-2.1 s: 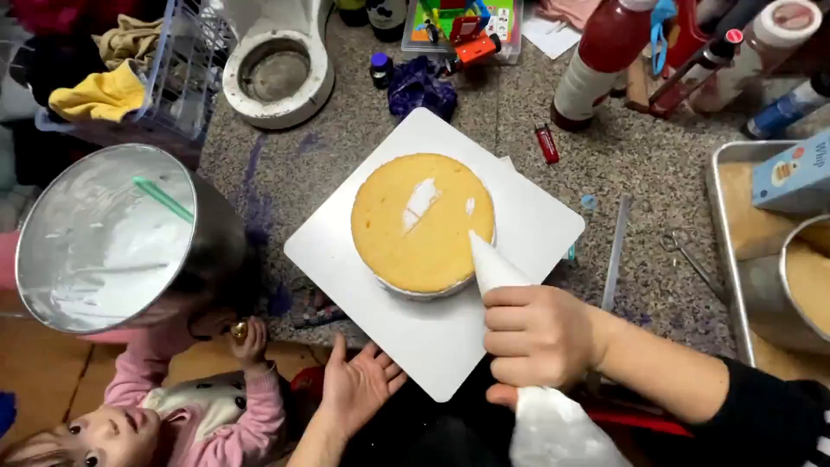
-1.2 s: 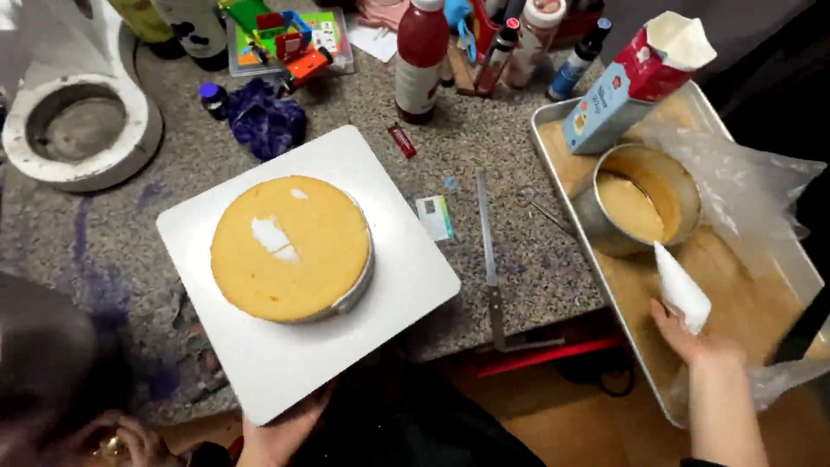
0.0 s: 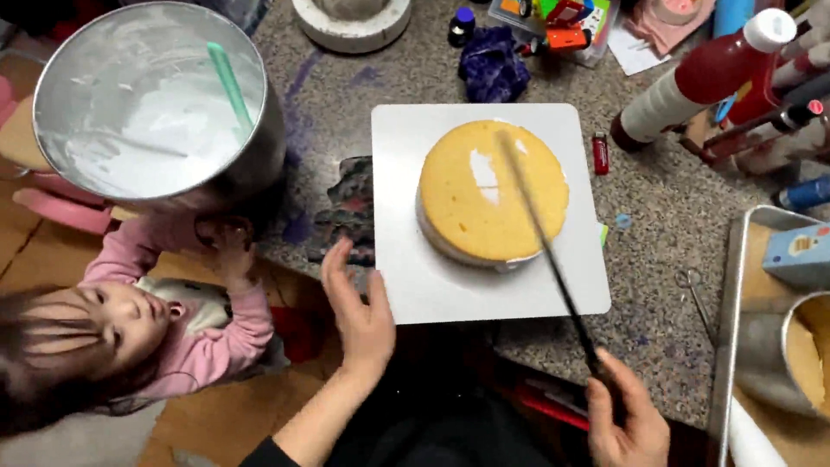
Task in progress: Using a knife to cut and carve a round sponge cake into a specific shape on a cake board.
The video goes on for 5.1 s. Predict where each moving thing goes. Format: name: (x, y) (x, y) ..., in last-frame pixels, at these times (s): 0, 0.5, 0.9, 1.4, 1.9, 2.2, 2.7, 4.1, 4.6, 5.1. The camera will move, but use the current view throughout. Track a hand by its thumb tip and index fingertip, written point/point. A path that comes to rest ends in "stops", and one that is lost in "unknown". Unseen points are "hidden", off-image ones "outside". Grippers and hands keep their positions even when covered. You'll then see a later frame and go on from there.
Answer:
long serrated knife: (555, 270) (430, 262) (442, 244) (461, 239) (484, 225) (500, 222) (510, 216) (524, 187) (525, 196) (513, 205)
left hand: (371, 274)/(349, 245) (439, 243)/(410, 215) (438, 239)/(415, 208) (439, 240)/(412, 206) (439, 239)/(414, 204) (439, 239)/(415, 204) (440, 238)/(415, 203) (446, 237)/(420, 204) stops
right hand: (597, 383)/(605, 354) (563, 376)/(560, 338) (568, 372)/(563, 335) (569, 374)/(562, 334) (571, 370)/(565, 332) (573, 367)/(568, 327) (570, 359)/(564, 324) (579, 355)/(565, 323) (570, 353)/(563, 317) (557, 352)/(551, 315)

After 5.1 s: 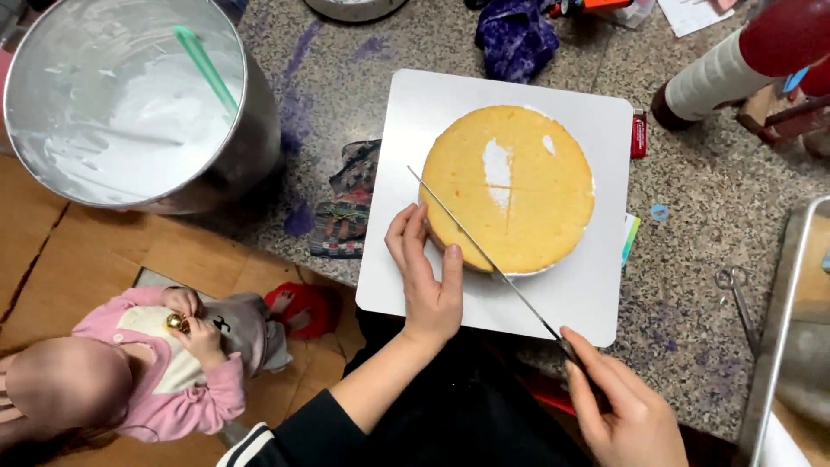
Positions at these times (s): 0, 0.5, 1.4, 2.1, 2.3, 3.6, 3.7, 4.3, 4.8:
long serrated knife: (503, 278) (498, 274) (489, 268) (499, 294) (488, 280) (516, 303) (514, 301) (509, 279) (611, 204)
crescent slice of sponge cake: hidden hidden (448, 239) (448, 239) (448, 239) (452, 239) (453, 239) (415, 249) (392, 207)
left hand: (450, 250)/(420, 208) (450, 248)/(423, 208) (447, 249)/(421, 207) (446, 251)/(420, 208) (446, 249)/(420, 207) (448, 244)/(439, 217) (450, 243)/(433, 218) (402, 250)/(415, 221) (378, 208)/(389, 185)
right hand: (570, 374)/(565, 333) (561, 365)/(556, 325) (538, 349)/(533, 312) (548, 374)/(545, 341) (530, 350)/(527, 315) (570, 387)/(564, 349) (568, 388)/(563, 349) (574, 391)/(573, 352) (625, 351)/(639, 316)

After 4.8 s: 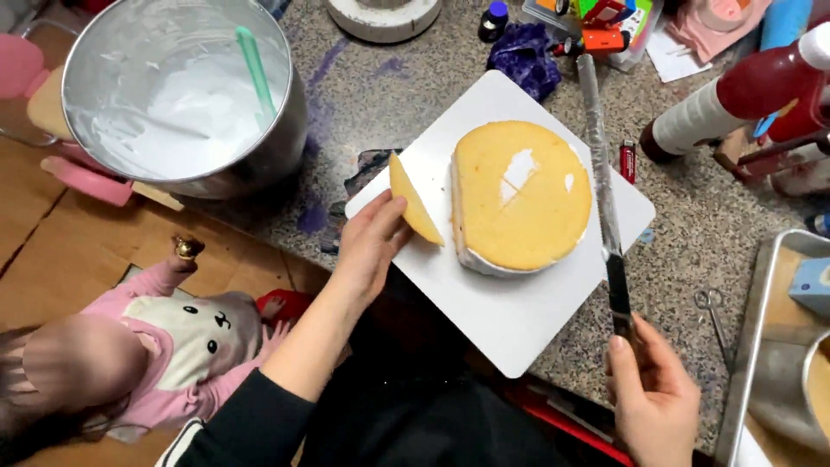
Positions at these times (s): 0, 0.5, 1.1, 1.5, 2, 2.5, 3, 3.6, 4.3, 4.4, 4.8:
long serrated knife: (607, 214) (647, 218) (611, 238) (604, 241) (597, 236) (594, 231) (582, 230) (582, 228) (575, 234) (575, 234) (604, 276)
crescent slice of sponge cake: (412, 202) (422, 246) (432, 238) (435, 229) stops
left hand: (402, 200)/(408, 184) (414, 245)/(397, 230) (427, 237)/(419, 219) (430, 229)/(419, 212) (430, 230)/(424, 212) (436, 224)/(431, 208) (439, 224)/(434, 208) (429, 220)/(408, 198) (421, 254)/(402, 196) (423, 255)/(403, 198) (392, 225)/(405, 196)
right hand: (616, 346)/(629, 315) (631, 341)/(640, 314) (605, 355)/(612, 327) (599, 357)/(607, 330) (594, 352)/(597, 325) (590, 347)/(597, 321) (587, 340)/(594, 315) (587, 341)/(599, 317) (584, 347)/(596, 320) (603, 350)/(615, 321) (744, 355)/(729, 288)

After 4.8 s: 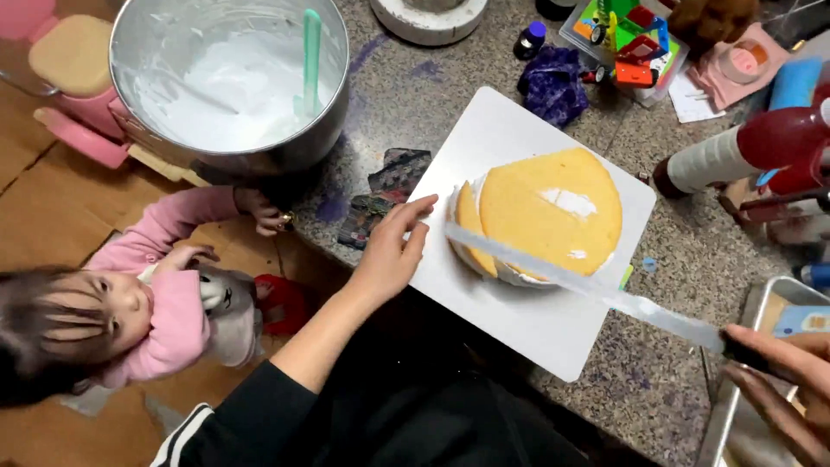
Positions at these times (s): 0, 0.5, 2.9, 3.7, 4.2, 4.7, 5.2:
long serrated knife: (616, 298) (594, 254) (632, 218) (516, 207) (537, 184) (540, 171) (560, 164)
left hand: (421, 225)/(435, 197) (428, 225)/(450, 198) (414, 241)/(415, 211) (399, 265)/(396, 252) (402, 266)/(399, 252) (405, 269)/(401, 253) (409, 270)/(404, 253)
right hand: (743, 388)/(736, 323) (648, 272)/(691, 233) (738, 186)/(739, 148) (586, 166)/(533, 167) (604, 168)/(563, 142) (608, 157)/(565, 129) (621, 150)/(597, 119)

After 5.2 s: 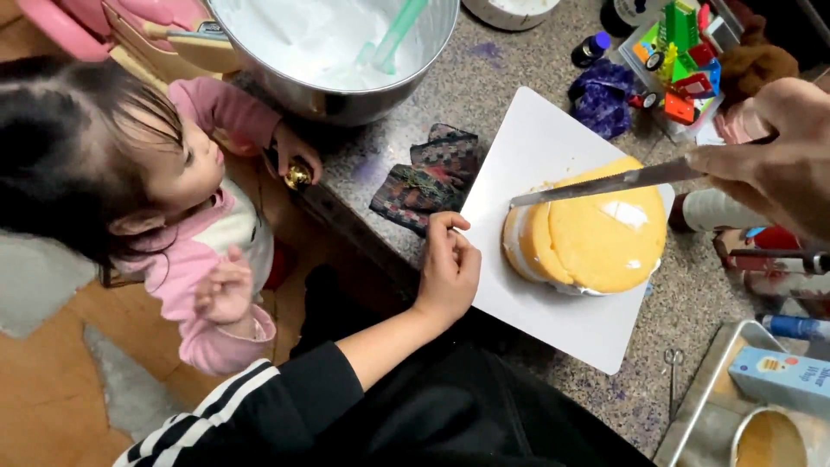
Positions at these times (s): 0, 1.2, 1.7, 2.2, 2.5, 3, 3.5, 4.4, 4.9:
long serrated knife: (642, 176) (656, 170) (716, 168) (774, 166) (754, 280) (681, 291) (665, 289) (591, 383) (560, 410)
white square cake board: (562, 228) (562, 228) (562, 228) (562, 228) (572, 243) (580, 243) (579, 241) (575, 245) (583, 243)
crescent slice of sponge cake: (534, 241) (534, 241) (534, 241) (534, 241) (552, 234) (558, 252) (550, 256) (553, 277) (573, 288)
left hand: (466, 249)/(465, 231) (472, 255)/(471, 237) (473, 263)/(473, 242) (470, 221)/(479, 208) (477, 232)/(484, 215) (482, 267)/(488, 245) (481, 278)/(486, 252) (515, 301)/(495, 274) (555, 294)/(505, 262)
right hand: (713, 177)/(695, 141) (733, 163)/(720, 153) unknown

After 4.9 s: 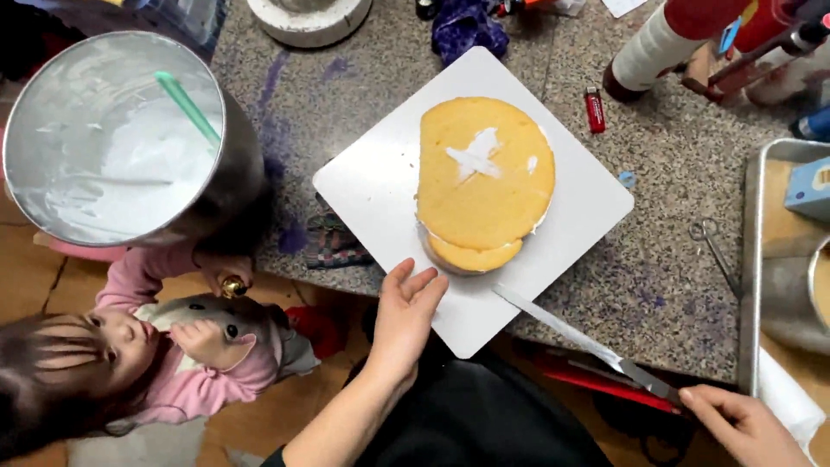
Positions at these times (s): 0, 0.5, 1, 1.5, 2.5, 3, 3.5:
long serrated knife: (597, 349) (577, 310) (560, 301) (557, 305) hidden hidden (564, 294)
left hand: (442, 277)/(410, 263) (450, 273)/(421, 271) (460, 260)/(426, 267) (456, 263)/(423, 267) (465, 251)/(429, 260) (460, 261)/(426, 262) (460, 260)/(423, 258)
right hand: (686, 400)/(669, 405) (653, 341)/(646, 355) (632, 340)/(623, 337) (632, 347)/(630, 342) unknown

